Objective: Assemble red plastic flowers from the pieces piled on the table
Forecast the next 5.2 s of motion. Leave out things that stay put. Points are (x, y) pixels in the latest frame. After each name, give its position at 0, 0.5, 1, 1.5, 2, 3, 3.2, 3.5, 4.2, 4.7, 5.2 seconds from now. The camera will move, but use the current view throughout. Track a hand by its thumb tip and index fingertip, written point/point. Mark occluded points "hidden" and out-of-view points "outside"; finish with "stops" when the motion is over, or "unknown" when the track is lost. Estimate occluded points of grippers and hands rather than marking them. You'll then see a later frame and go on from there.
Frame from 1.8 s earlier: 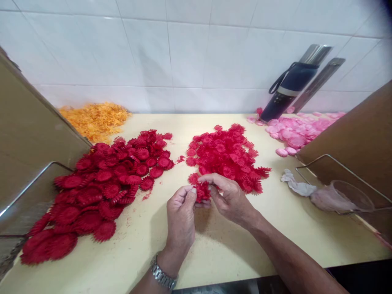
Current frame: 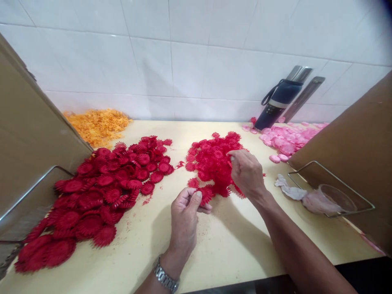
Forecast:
stack of red flower pieces: (205, 195) (207, 194) (202, 195) (205, 199) (201, 205) (204, 192) (204, 194) (203, 197) (199, 198) (202, 208) (202, 205)
left hand: (202, 191)/(201, 199) (204, 193)/(206, 201) (200, 190)/(199, 203) (202, 194)/(201, 198) (199, 190)/(201, 203) (205, 194)/(204, 193) (206, 194)/(207, 197) (203, 193)/(205, 196) (198, 190)/(196, 199) (202, 192)/(204, 209) (198, 197)/(199, 202)
right hand: (235, 158)/(228, 157) (200, 197)/(208, 202) (212, 190)/(206, 198) (231, 162)/(222, 150) (201, 201)/(207, 202) (205, 192)/(208, 198) (208, 192)/(205, 198) (206, 192)/(206, 200) (216, 182)/(212, 190) (204, 200)/(211, 207) (234, 153)/(232, 158)

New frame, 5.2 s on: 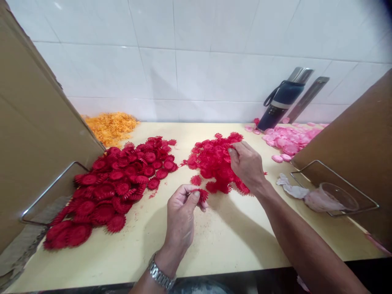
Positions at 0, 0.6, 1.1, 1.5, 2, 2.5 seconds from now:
stack of red flower pieces: (202, 196) (201, 204) (199, 197) (197, 201) (198, 196) (202, 196)
left hand: (198, 189)/(198, 194) (200, 186)/(202, 201) (196, 191)/(198, 196) (197, 186)/(194, 202) (193, 191)/(194, 201) (200, 190)/(203, 198)
right hand: (233, 151)/(231, 156) (201, 195)/(207, 201) (233, 152)/(231, 157) (199, 193)/(201, 193) (225, 164)/(224, 171) (204, 194)/(206, 202)

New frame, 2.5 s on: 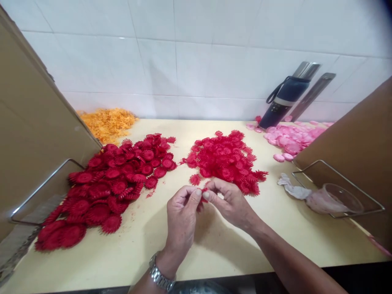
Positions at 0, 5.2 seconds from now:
right hand: (204, 195)/(205, 202) (188, 134)/(189, 136)

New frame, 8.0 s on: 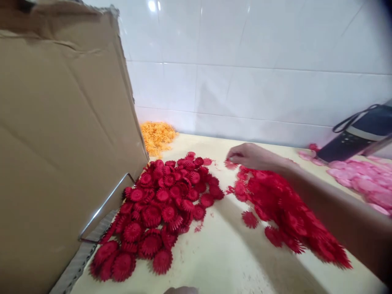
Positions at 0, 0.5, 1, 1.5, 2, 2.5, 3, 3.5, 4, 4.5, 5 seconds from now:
stack of red flower pieces: hidden hidden hidden hidden (213, 179) (204, 166) (262, 266) outside (327, 288) (331, 283) outside
right hand: (235, 161)/(231, 164) (223, 186)/(222, 187) (219, 193)/(217, 194) (227, 189)/(227, 191) (215, 178)/(214, 181) (206, 163)/(206, 167) (270, 259)/(273, 273) outside outside outside outside

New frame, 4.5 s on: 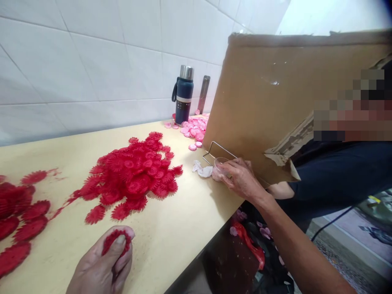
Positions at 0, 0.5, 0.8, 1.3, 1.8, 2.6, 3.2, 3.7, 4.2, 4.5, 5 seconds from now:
stack of red flower pieces: (116, 243) (143, 229) (142, 233) (116, 247) (97, 265) (73, 283) outside outside hidden hidden hidden
left hand: (133, 233)/(128, 239) (149, 219)/(153, 209) (133, 217)/(147, 212) (112, 228)/(121, 225) (99, 242)/(101, 235) (53, 252)/(77, 256) (30, 269)/(63, 265) (34, 275)/(85, 243) outside/(69, 230) outside/(82, 237) outside/(82, 242)
right hand: (221, 175)/(218, 169) (222, 174)/(220, 170) (162, 240)/(153, 227) (130, 274)/(116, 257) outside/(92, 274) (86, 259)/(68, 263) outside/(58, 289) (40, 253)/(40, 242) (55, 282)/(68, 215) (63, 248)/(71, 201) (95, 209)/(71, 210)

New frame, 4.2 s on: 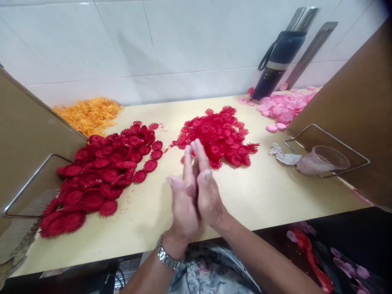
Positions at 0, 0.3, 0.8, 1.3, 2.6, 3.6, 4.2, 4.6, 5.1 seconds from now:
left hand: (167, 173)/(196, 152) (172, 182)/(203, 159) (168, 190)/(203, 162) unknown
right hand: (203, 174)/(195, 142) (200, 159)/(193, 136) (209, 145)/(185, 143) (205, 148)/(187, 144) (188, 150)/(180, 155) (196, 165)/(189, 144) (192, 162)/(187, 141) (186, 169)/(180, 146) (192, 157)/(187, 137)

